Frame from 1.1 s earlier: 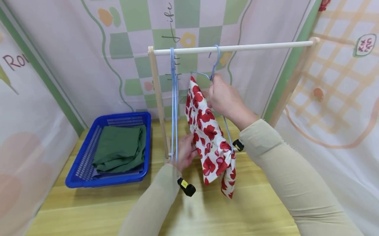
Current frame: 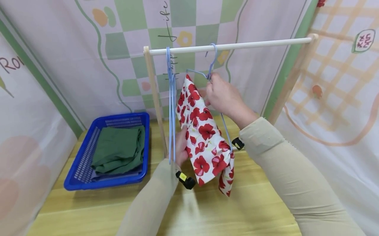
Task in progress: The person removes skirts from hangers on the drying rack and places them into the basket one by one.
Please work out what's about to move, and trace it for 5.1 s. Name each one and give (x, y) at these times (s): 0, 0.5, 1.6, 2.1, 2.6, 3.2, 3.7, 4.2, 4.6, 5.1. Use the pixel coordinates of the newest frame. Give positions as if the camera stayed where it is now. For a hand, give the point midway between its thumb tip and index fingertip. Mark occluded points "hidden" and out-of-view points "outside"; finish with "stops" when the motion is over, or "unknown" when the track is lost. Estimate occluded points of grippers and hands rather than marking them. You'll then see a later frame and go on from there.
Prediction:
white skirt with red flowers: (204, 135) (203, 135) (201, 137) (201, 138) (200, 139) (198, 140) (197, 139) (198, 140) (197, 143) (197, 146)
light blue wire hanger: (212, 96) (211, 96) (210, 96) (211, 97) (213, 96) (215, 96) (216, 96) (219, 96) stops
left hand: (199, 124) (197, 127) (192, 127) (190, 128) (187, 131) (181, 134) (177, 133) (175, 135) (171, 137) (167, 141)
right hand: (216, 82) (215, 82) (214, 78) (215, 77) (217, 77) (220, 77) (222, 76) (224, 75) stops

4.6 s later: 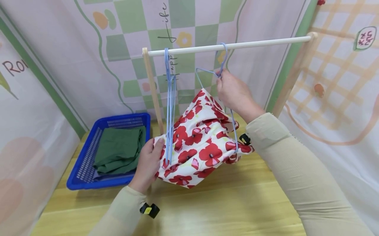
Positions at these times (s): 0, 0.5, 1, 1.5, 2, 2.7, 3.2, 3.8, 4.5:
white skirt with red flowers: (197, 143) (197, 146) (196, 148) (195, 150) (191, 152) (187, 156) (169, 187) (158, 183) (140, 171)
left hand: (171, 138) (167, 142) (166, 146) (163, 150) (160, 153) (151, 151) (142, 148) (134, 138) (118, 124)

